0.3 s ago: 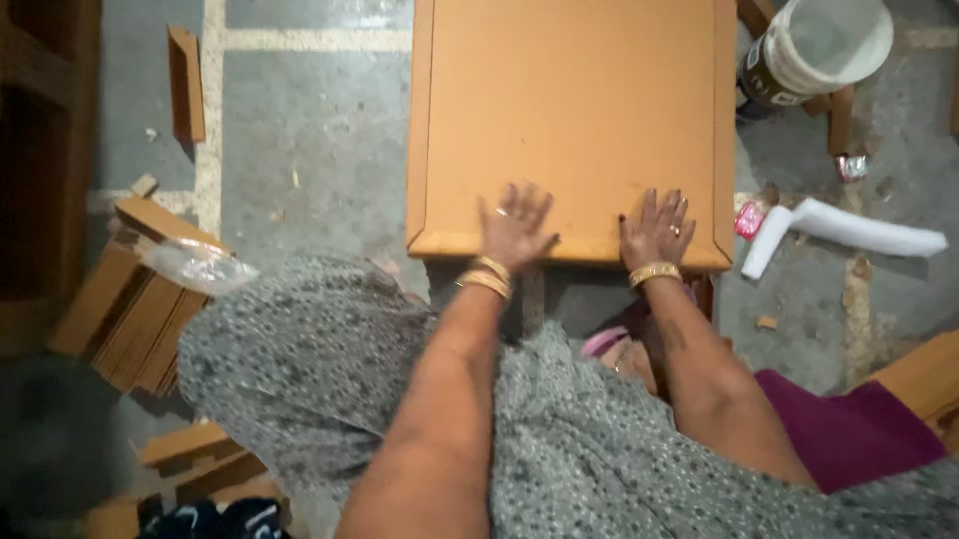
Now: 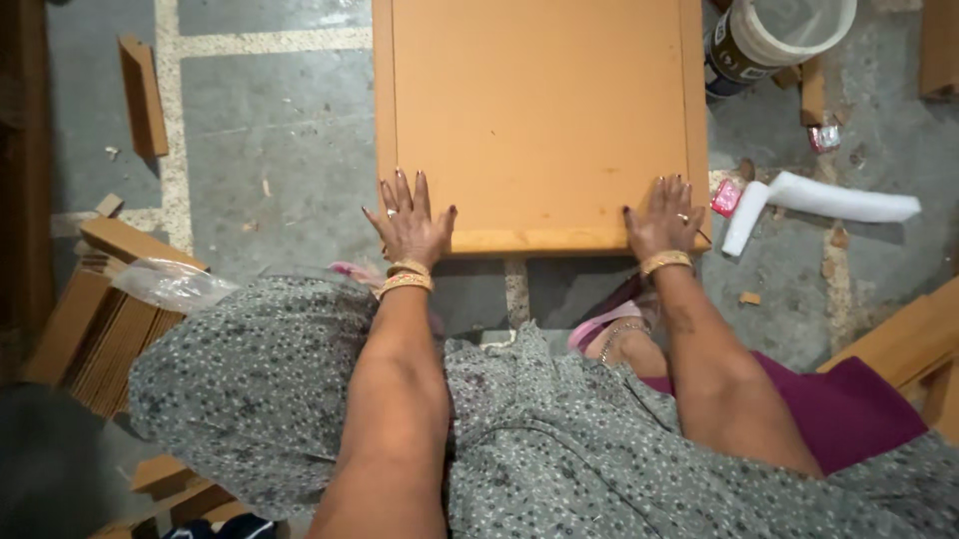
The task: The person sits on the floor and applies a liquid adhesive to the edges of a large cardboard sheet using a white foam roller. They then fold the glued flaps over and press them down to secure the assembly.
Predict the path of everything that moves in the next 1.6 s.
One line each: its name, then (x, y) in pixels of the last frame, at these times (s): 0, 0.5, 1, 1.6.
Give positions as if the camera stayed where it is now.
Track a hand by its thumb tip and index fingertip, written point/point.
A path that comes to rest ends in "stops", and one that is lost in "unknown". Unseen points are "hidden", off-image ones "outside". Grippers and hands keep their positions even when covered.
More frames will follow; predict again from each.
left hand: (451, 211)/(417, 175) (527, 223)/(516, 182) (464, 203)/(435, 170) (535, 250)/(541, 183)
right hand: (625, 211)/(662, 178) (542, 238)/(559, 195) (578, 226)/(606, 187) (614, 255)/(611, 185)

